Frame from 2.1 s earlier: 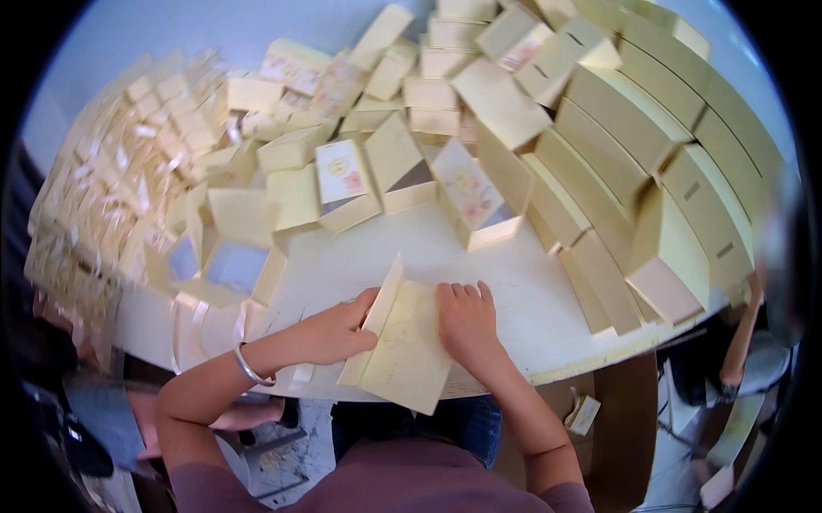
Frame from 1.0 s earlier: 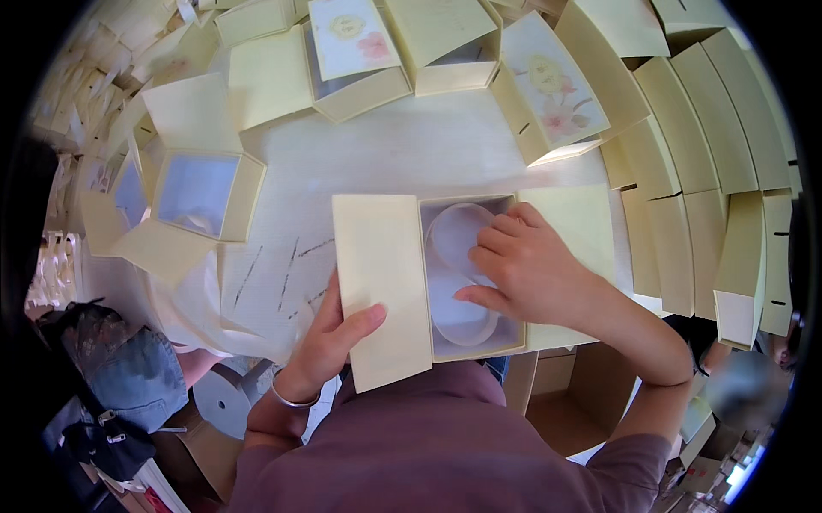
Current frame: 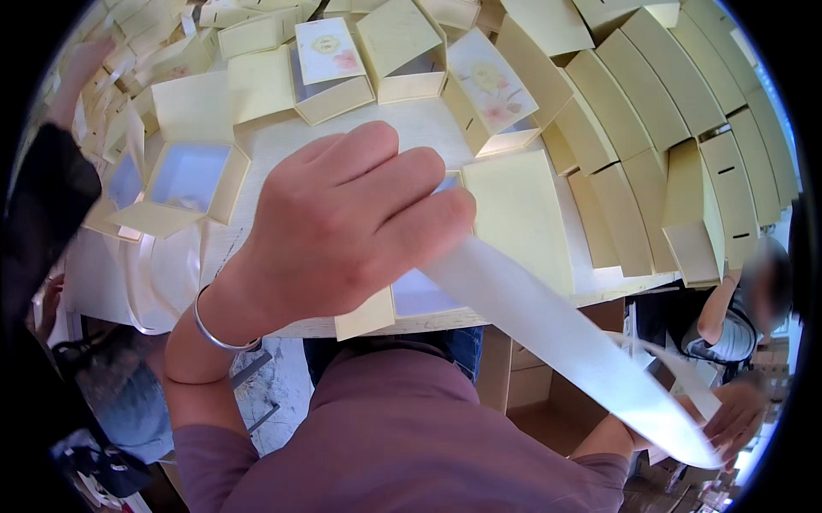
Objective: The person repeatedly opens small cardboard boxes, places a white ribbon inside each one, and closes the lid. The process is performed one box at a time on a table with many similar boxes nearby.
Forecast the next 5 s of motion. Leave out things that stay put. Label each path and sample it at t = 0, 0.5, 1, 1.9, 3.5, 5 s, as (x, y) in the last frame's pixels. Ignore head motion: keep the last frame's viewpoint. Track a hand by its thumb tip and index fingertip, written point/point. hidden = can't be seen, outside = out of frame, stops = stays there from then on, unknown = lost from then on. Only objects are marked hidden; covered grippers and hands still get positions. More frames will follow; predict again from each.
cream gift box with floral lid: (430, 263) (430, 263) (430, 263) (406, 253) (412, 197) (358, 204)
white satin ribbon: (591, 359) (496, 257) (488, 279) (456, 291) (498, 224) (411, 184)
left hand: (413, 220)/(437, 201) (451, 217)/(471, 188) (370, 168)/(376, 155) (289, 200)/(320, 193) (279, 95)/(292, 90) (336, 277)/(328, 249)
right hand: (730, 449)/(725, 438) (485, 238)/(457, 218) (439, 208)/(437, 222) (400, 223)/(401, 232) unknown

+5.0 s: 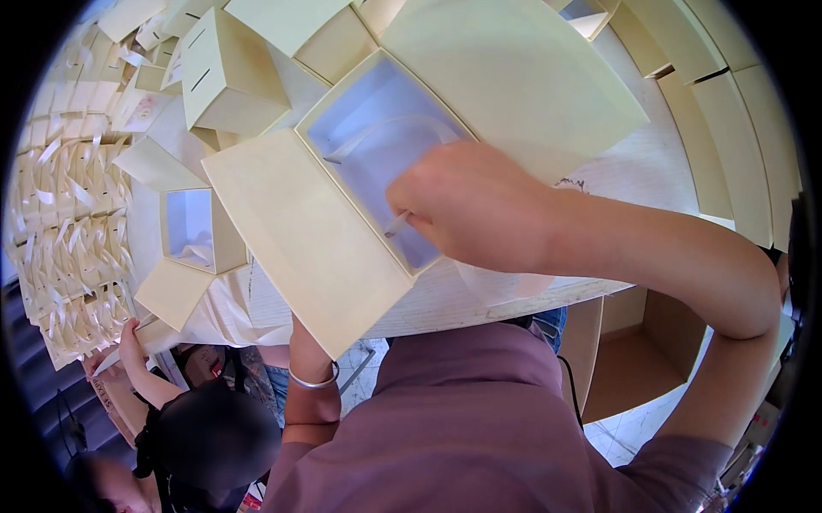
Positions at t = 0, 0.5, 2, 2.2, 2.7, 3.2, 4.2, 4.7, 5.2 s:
cream gift box with floral lid: (385, 160) (408, 157) (167, 255) (161, 248) stops
white satin ribbon: (430, 135) (357, 127) (182, 340) stops
cream gift box with floral lid: (229, 74) (229, 74) (229, 74) (229, 74) (198, 90) (286, 220) (642, 122) stops
cream gift box with floral lid: (308, 32) (308, 32) (308, 32) (308, 32) (308, 32) (308, 32) (260, 76) (285, 64) (293, 138)
left hand: (371, 268)/(353, 238) (382, 257)/(370, 227) (253, 369)/(255, 365) (309, 352)/(304, 349) (357, 341)/(355, 348) (349, 375)/(315, 373) (250, 134)/(238, 116) (303, 123)/(274, 70) (208, 190)/(231, 176)
right hand: (415, 214)/(420, 220) (395, 230)/(388, 224) (209, 309)/(173, 293) (144, 263)/(38, 226) (230, 106)/(198, 96) (425, 129)/(418, 136) (728, 250)/(744, 225) (374, 150)/(373, 74) (390, 212)/(364, 110)

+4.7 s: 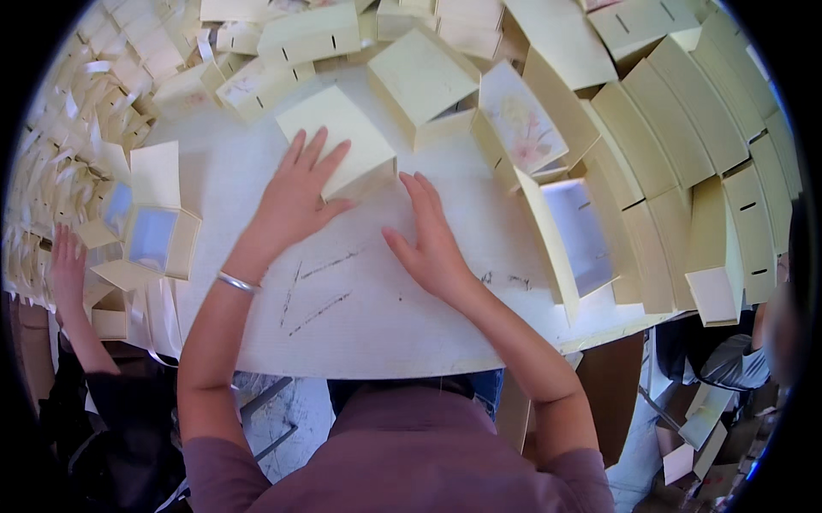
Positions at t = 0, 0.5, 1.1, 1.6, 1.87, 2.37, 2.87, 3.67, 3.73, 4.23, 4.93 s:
cream gift box with floral lid: (339, 144) (333, 207) (349, 222) (325, 244) (319, 263) (334, 285) (347, 272) (356, 282) stops
white satin ribbon: hidden hidden hidden hidden hidden (341, 283) (365, 269) (522, 175) (573, 168) (665, 354) (331, 236)
left hand: (337, 195)/(336, 145) (247, 213)/(269, 211) (309, 248)/(325, 190) (333, 269)/(308, 234) (274, 255)/(287, 237) (261, 313)/(270, 290) (267, 280)/(286, 269) (332, 239)/(351, 165) (371, 256)/(378, 144) (521, 419)/(545, 385) (276, 248)/(281, 235)
right hand: (390, 233)/(407, 180) (406, 274)/(424, 204) (392, 209)/(407, 175) (333, 159)/(347, 169) (313, 202)/(340, 179) (451, 203)/(436, 183) (356, 247)/(353, 210) unknown

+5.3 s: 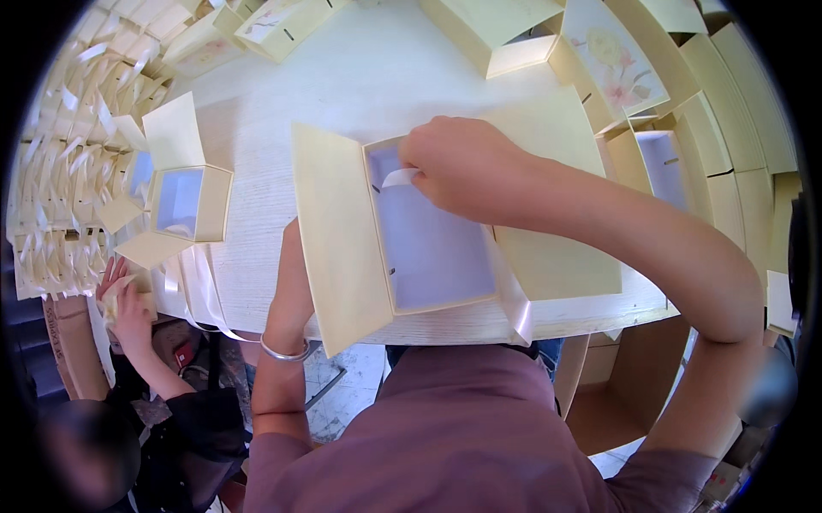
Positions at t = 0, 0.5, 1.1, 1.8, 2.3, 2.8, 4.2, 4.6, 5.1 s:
cream gift box with floral lid: (430, 224) (424, 226) (422, 229) (428, 224) (452, 177) (439, 189) (434, 203) (426, 188) (385, 184)
white satin ribbon: (511, 292) (482, 283) (465, 281) (413, 235) (560, 77) (606, 190) (520, 140) (468, 177) (297, 305)
left hand: (352, 232)/(350, 217) (353, 212)/(354, 193) (346, 205)/(349, 190) (324, 186)/(338, 173) (336, 130)/(341, 137) (334, 124)/(343, 136) (357, 252)/(352, 230) (316, 219)/(324, 201) (219, 350)/(225, 346)
right hand: (422, 173)/(434, 177) (414, 181)/(415, 185) (412, 185)/(409, 190) (431, 270)/(412, 174) unknown

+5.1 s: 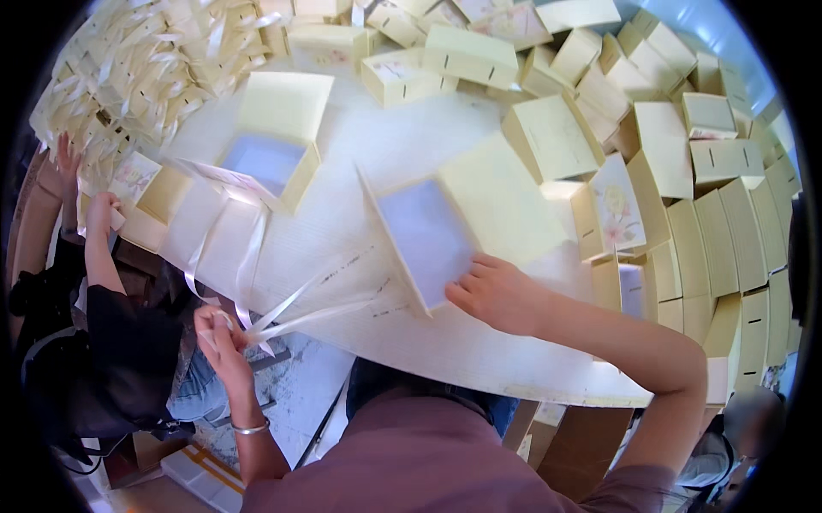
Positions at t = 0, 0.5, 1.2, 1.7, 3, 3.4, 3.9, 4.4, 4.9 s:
cream gift box with floral lid: (428, 241) (299, 142) stops
white satin ribbon: (308, 308) (269, 246) stops
cream gift box with floral lid: (470, 56) (470, 56) (472, 30) (490, 274) (449, 285) (453, 284) (452, 281) (457, 281) (450, 285)
white satin ribbon: hidden hidden hidden hidden (445, 290) (445, 290) (469, 270) (557, 319) (470, 322)
left hand: (215, 312)/(221, 312) (190, 326)/(194, 292) (87, 344)/(201, 391) (443, 289)/(466, 226) (353, 272)/(366, 257) (370, 280)/(367, 239) (381, 283)/(374, 233) (381, 280)/(374, 233) (357, 280)/(371, 263)
right hand: (469, 296)/(458, 287) (343, 152)/(328, 128) (504, 66)/(517, 38) (518, 221)/(509, 224) (527, 207)/(529, 191) (477, 237)/(476, 225) (594, 180)/(574, 189) (615, 140)/(594, 128) (439, 248)/(438, 252)

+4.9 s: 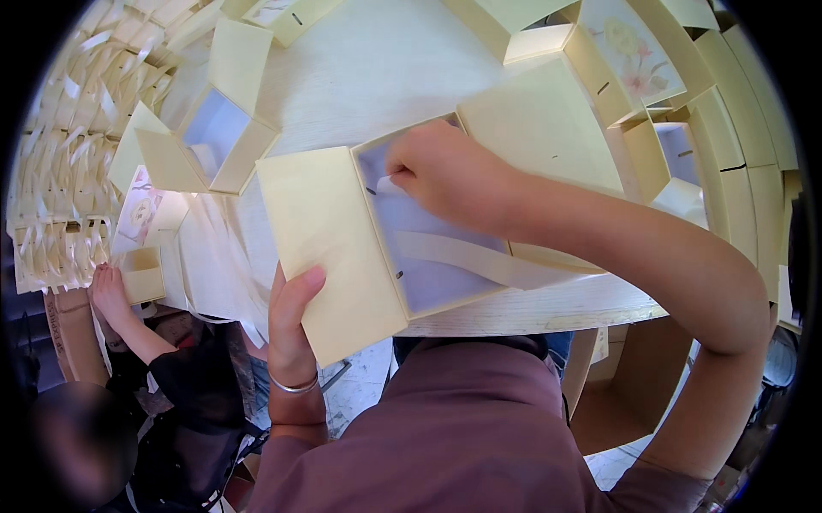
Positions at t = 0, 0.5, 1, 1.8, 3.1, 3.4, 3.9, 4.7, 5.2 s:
cream gift box with floral lid: (434, 218) (431, 222) (444, 211) (423, 211) (415, 204) (434, 201) (443, 183) (250, 158) (219, 169)
white satin ribbon: (475, 259) (470, 259) (611, 220) (527, 162) (519, 172) (512, 181) (472, 197) (269, 274) (229, 270)
left hand: (305, 267)/(327, 230) (320, 238)/(332, 209) (368, 224)/(360, 205) (373, 282)/(369, 257) (275, 265)/(280, 270) (322, 259)/(322, 262) (315, 261)/(319, 262) (274, 349)/(278, 349) (347, 296)/(338, 290)
right hand: (404, 175)/(408, 178) (387, 184)/(388, 185) (435, 251)/(446, 238) (455, 260)/(457, 266) (484, 318)/(483, 281) (634, 174)/(593, 132) (609, 350)/(709, 186) (275, 202)/(261, 184) (294, 34)/outside

